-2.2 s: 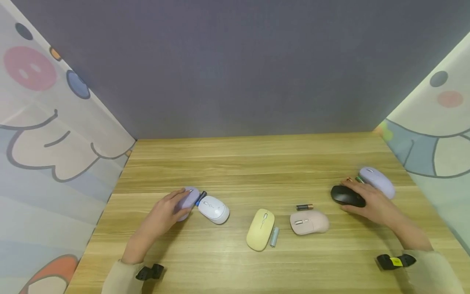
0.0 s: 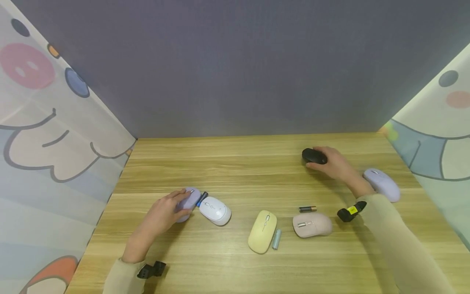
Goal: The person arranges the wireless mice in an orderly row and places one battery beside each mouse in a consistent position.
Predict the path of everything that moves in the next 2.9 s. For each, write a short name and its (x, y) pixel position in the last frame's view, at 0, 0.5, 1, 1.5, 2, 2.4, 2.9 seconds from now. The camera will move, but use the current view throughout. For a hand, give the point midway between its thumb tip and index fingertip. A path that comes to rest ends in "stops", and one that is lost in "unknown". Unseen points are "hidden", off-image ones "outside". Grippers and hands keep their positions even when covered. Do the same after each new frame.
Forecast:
black wireless mouse: (314, 156) (306, 149) (300, 144) stops
right hand: (314, 156) (306, 149) (302, 143) stops

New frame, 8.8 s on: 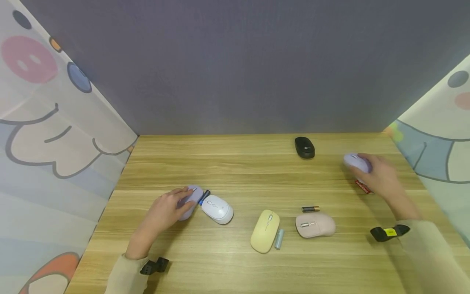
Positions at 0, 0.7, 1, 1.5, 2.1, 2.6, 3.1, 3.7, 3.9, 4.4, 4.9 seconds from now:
lavender wireless mouse: (357, 163) (317, 152) (306, 149) (291, 147) (277, 145) (271, 146) (267, 146) stops
right hand: (361, 162) (320, 151) (308, 148) (292, 145) (277, 142) (271, 141) (268, 141) (266, 141) stops

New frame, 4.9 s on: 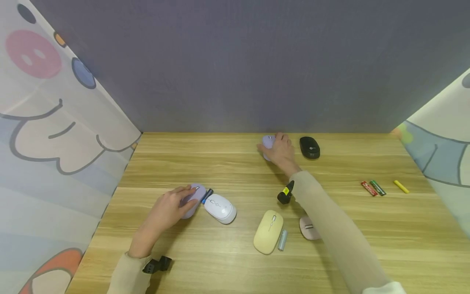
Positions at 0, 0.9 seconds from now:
right hand: (268, 141) (272, 153)

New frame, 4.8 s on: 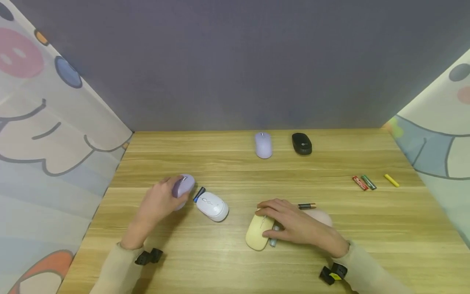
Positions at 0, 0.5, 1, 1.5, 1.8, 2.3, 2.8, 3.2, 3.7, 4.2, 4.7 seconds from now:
lavender wireless mouse: (184, 188) (191, 173) (200, 160) (209, 151) (212, 148) stops
left hand: (180, 188) (187, 170) (197, 155) (206, 146) (210, 144) (212, 142) stops

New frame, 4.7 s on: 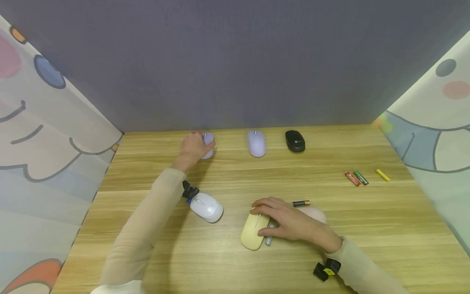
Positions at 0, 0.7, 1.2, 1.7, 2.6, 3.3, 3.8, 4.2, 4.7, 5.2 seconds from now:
pale pink wireless mouse: (313, 213) (313, 213) (313, 213) (313, 213) (313, 213) (313, 213) (301, 222) (301, 223) (301, 222) (301, 207)
left hand: (205, 141) (206, 146) (204, 158) (205, 172) (209, 198) (211, 210) stops
right hand: (254, 229) (256, 228) (262, 226) (270, 223) (281, 223) (293, 227) (297, 230) (296, 230) (297, 229) (297, 210)

